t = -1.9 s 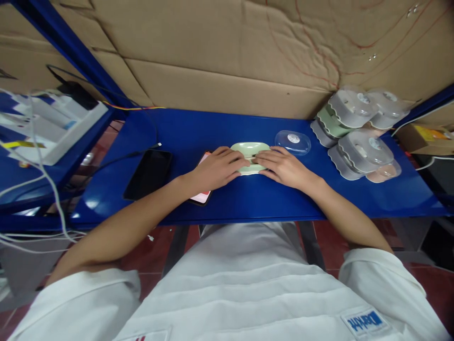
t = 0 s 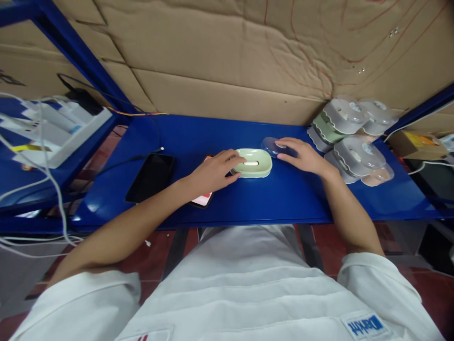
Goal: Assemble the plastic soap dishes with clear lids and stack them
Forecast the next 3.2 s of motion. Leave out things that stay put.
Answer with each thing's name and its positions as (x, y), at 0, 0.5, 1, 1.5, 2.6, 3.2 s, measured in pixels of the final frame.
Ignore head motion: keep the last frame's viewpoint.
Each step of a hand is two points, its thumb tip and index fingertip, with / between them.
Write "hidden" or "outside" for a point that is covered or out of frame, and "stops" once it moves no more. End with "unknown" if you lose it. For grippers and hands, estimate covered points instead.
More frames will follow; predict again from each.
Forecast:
pale green soap dish base: (253, 172) (248, 170) (251, 171) (446, 152) (387, 162) (387, 162)
green soap dish drain tray: (252, 161) (248, 163) (251, 164) (453, 148) (387, 158) (387, 158)
clear plastic lid: (278, 148) (249, 156) (250, 159) outside (390, 153) (390, 153)
gray soap dish with clear lid: (360, 154) (360, 154) (360, 154) (360, 154) (345, 154) (250, 155)
left hand: (238, 172)/(245, 163) (242, 172)/(247, 154) (241, 174)/(245, 158) (244, 173)/(249, 158) (245, 173)/(245, 166) (238, 166)/(244, 146)
right hand: (279, 155)/(275, 141) (258, 175)/(247, 158) (257, 179)/(249, 153) (417, 155)/outside (340, 169)/(354, 154) (260, 163)/(259, 149)

